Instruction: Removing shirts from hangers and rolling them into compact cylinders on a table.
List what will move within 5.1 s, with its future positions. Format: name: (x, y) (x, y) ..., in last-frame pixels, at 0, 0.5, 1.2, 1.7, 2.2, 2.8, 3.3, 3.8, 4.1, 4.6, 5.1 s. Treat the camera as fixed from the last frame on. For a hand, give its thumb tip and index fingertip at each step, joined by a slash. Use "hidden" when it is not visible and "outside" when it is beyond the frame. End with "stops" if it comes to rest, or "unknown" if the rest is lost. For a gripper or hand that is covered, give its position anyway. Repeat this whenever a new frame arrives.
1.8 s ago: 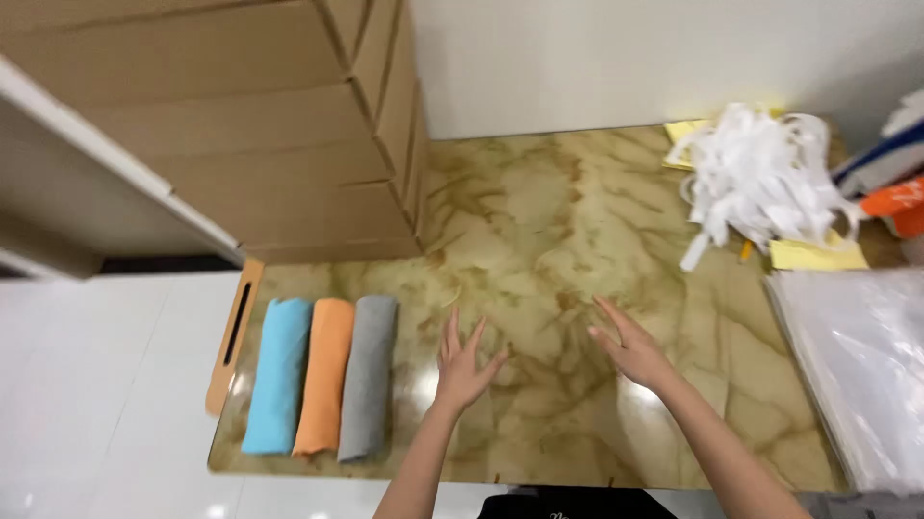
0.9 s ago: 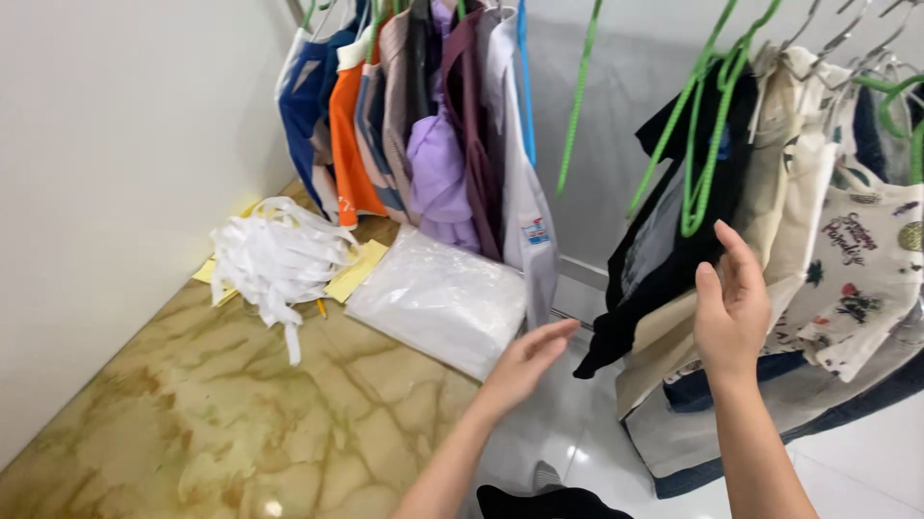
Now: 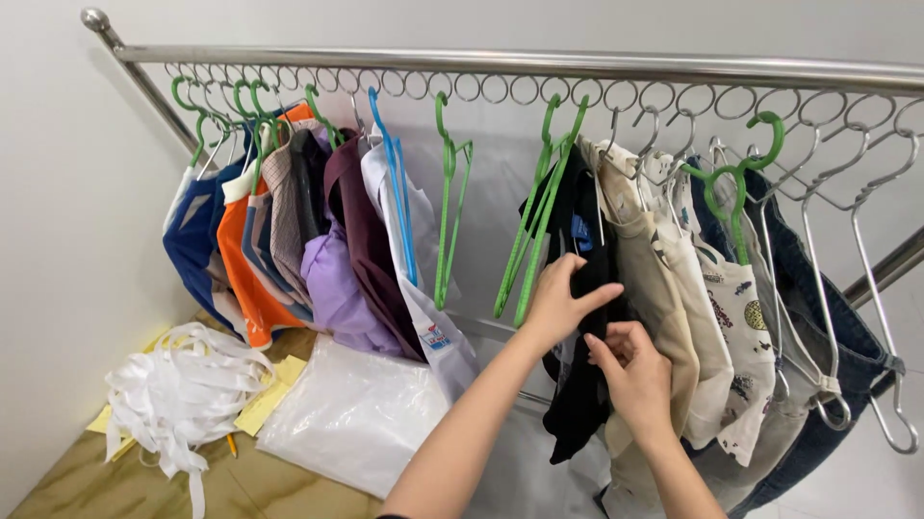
black printed T-shirt: (580, 324) (570, 318) (581, 388) (581, 442) outside outside outside outside outside outside outside
left hand: (620, 292)/(589, 274) (599, 339)/(592, 326) (582, 325)/(573, 314) (574, 340)/(572, 301) outside/(527, 517) outside outside outside outside outside outside
right hand: (590, 338)/(601, 334) (592, 352)/(602, 352) (586, 368)/(589, 354) (605, 336)/(601, 331) (555, 476)/(550, 478) outside outside outside outside outside outside

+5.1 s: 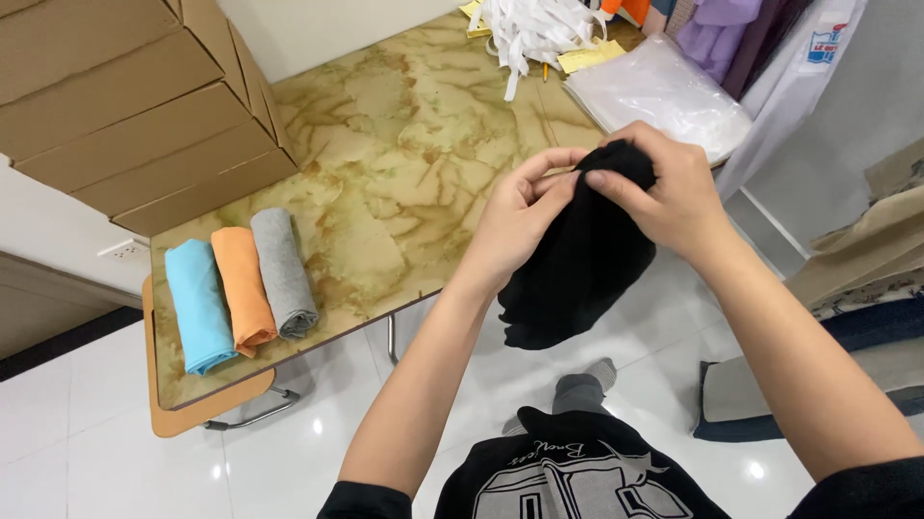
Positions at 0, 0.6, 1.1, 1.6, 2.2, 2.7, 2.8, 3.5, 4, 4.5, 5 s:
black printed T-shirt: (580, 252) (632, 228) (696, 210) (707, 239) (603, 228) (483, 192) (463, 177) (428, 146) (418, 135) (411, 111) (418, 100)
left hand: (580, 185)/(587, 158) (596, 241)/(589, 239) (598, 294)/(586, 296) (518, 229)/(521, 226) (433, 261)/(434, 268) (314, 251)/(319, 253) (299, 235)/(305, 235) (317, 183)/(315, 181) (342, 161)/(315, 148) (343, 168)/(325, 154) (387, 104)/(381, 74)
right hand: (583, 173)/(598, 146) (620, 133)/(652, 102) unknown

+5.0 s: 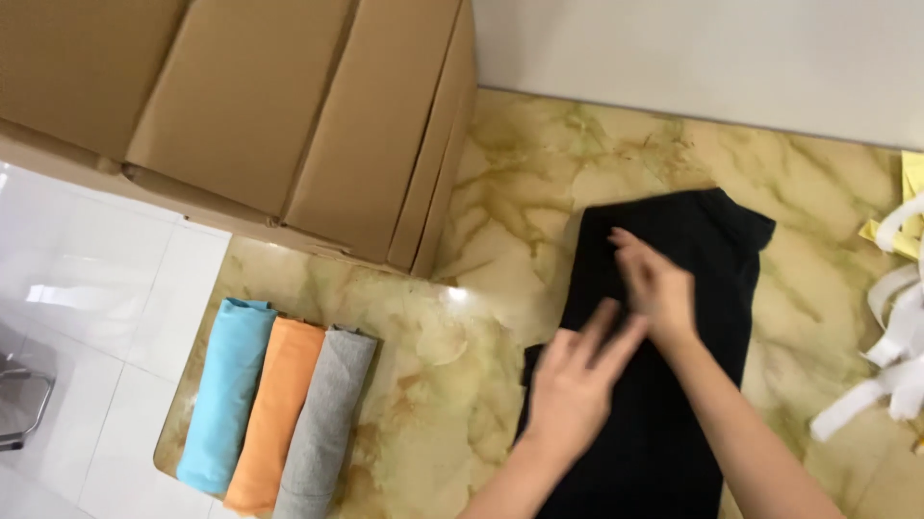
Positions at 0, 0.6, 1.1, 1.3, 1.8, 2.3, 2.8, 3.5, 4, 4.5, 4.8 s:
black printed T-shirt: (657, 368) (641, 362) (647, 362) (642, 379) (631, 381) (630, 412) (626, 433) (612, 464) (608, 518) outside outside
left hand: (598, 358)/(630, 316) (596, 235)/(587, 219) (597, 227)/(605, 221) (588, 250)/(601, 242) (590, 253)/(606, 207) (595, 310)/(592, 308) (594, 299)/(595, 294) (576, 357)/(585, 304) (565, 444)/(573, 427) (551, 411)/(551, 361) (539, 442)/(552, 418)
right hand: (628, 254)/(616, 242) (744, 229)/(761, 230) (776, 231)/(769, 239) (762, 271)/(759, 275) (720, 300)/(732, 267) (724, 351)/(728, 344) (723, 354)/(731, 322) (696, 389)/(701, 343) (697, 487)/(691, 453) (671, 437)/(682, 402) (678, 487)/(688, 453)

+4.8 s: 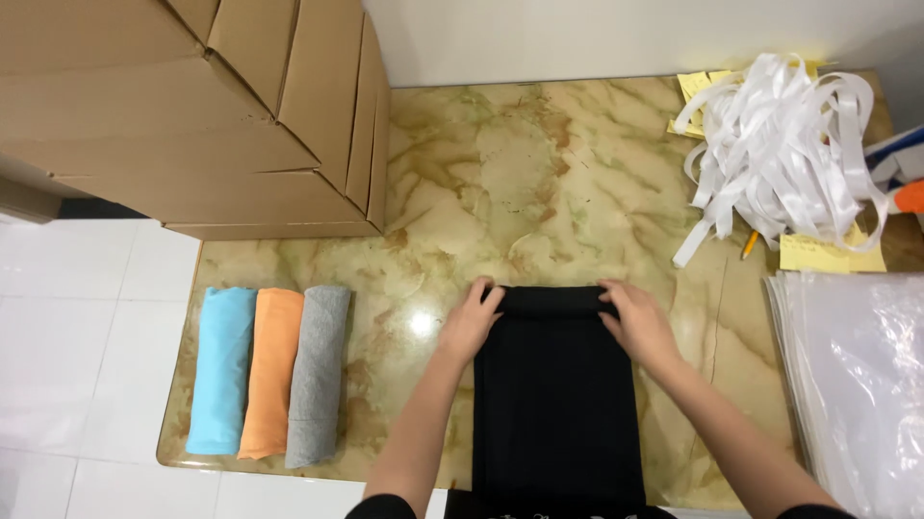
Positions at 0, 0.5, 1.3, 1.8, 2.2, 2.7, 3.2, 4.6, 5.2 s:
black printed T-shirt: (556, 386) (551, 407) (540, 398) (532, 403) (511, 430) (523, 409) (537, 405) (518, 422) (508, 390)
left hand: (498, 317)/(502, 292) (499, 340)/(491, 332) (494, 337)/(504, 311) (497, 331)/(502, 301) (484, 370)/(492, 349) (489, 341)/(486, 328) (496, 363)/(500, 341) (512, 441)/(499, 382) (489, 401)/(480, 376)
right hand: (602, 319)/(600, 289) (587, 336)/(591, 303) (586, 341)/(586, 324) (576, 343)/(581, 311) (561, 400)/(570, 379) (571, 359)/(580, 328) (575, 370)/(589, 334) (571, 411)/(567, 381) (551, 384)/(566, 340)

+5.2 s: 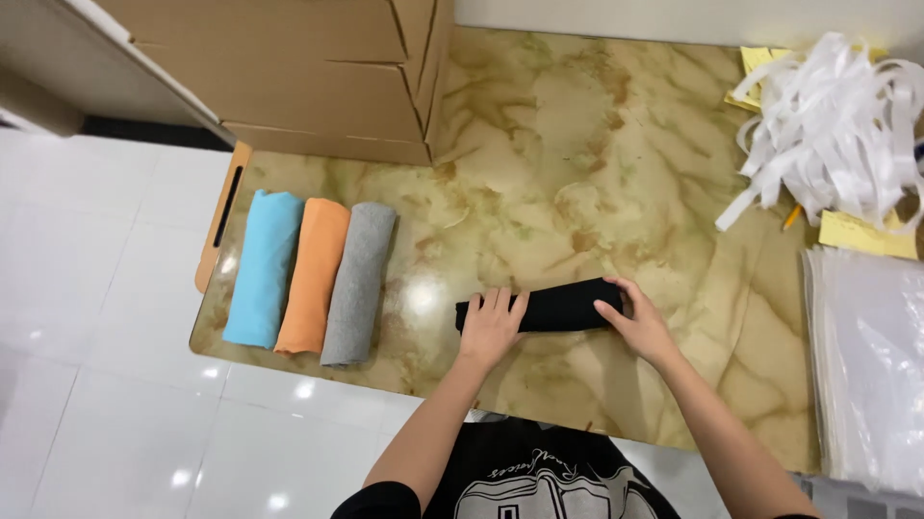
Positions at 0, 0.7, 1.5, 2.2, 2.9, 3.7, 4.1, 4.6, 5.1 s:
black printed T-shirt: (552, 307) (482, 303) (248, 263) (264, 270) hidden hidden hidden hidden hidden
left hand: (523, 326)/(522, 297) (463, 351)/(427, 325) (279, 303)/(255, 301) (394, 271)/(371, 238) outside outside outside outside outside
right hand: (588, 313)/(606, 278) (517, 275)/(522, 249) (287, 213)/(307, 187) (486, 231)/(490, 221) outside outside outside outside outside

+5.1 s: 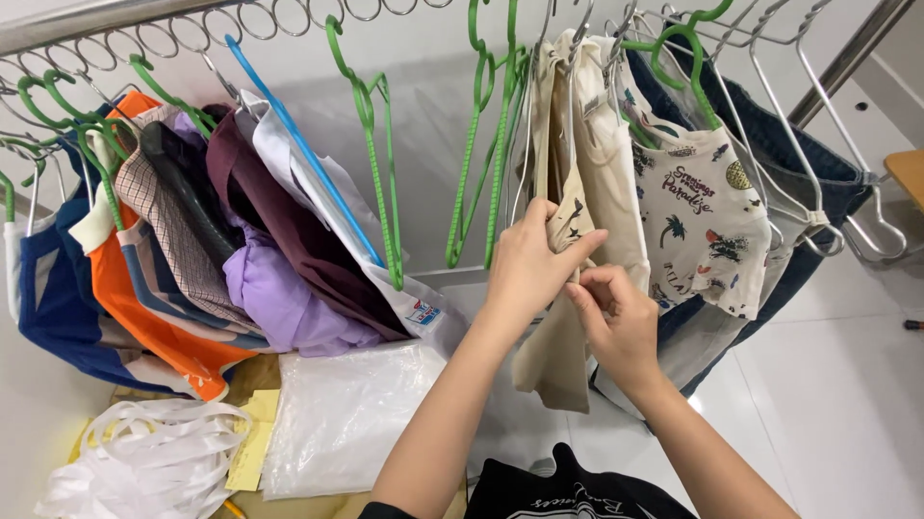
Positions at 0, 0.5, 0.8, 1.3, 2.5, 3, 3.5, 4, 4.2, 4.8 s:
beige printed T-shirt: (560, 281) (559, 264) (571, 278) (593, 319) (647, 370) (637, 360) (653, 363) (617, 491) (590, 511) outside
left hand: (601, 237)/(557, 232) (588, 290)/(567, 270) (583, 291)/(574, 297) (597, 304)/(575, 270) (639, 340)/(632, 318) (627, 352)/(615, 344) (676, 384)/(668, 385) outside outside outside
right hand: (572, 286)/(580, 284) (575, 298)/(581, 300) (593, 310)/(601, 298) (588, 309)/(587, 291) (683, 299)/(661, 298) (706, 308)/(670, 310) (718, 344)/(706, 330) (652, 501)/(649, 511) (601, 507)/(599, 512) outside

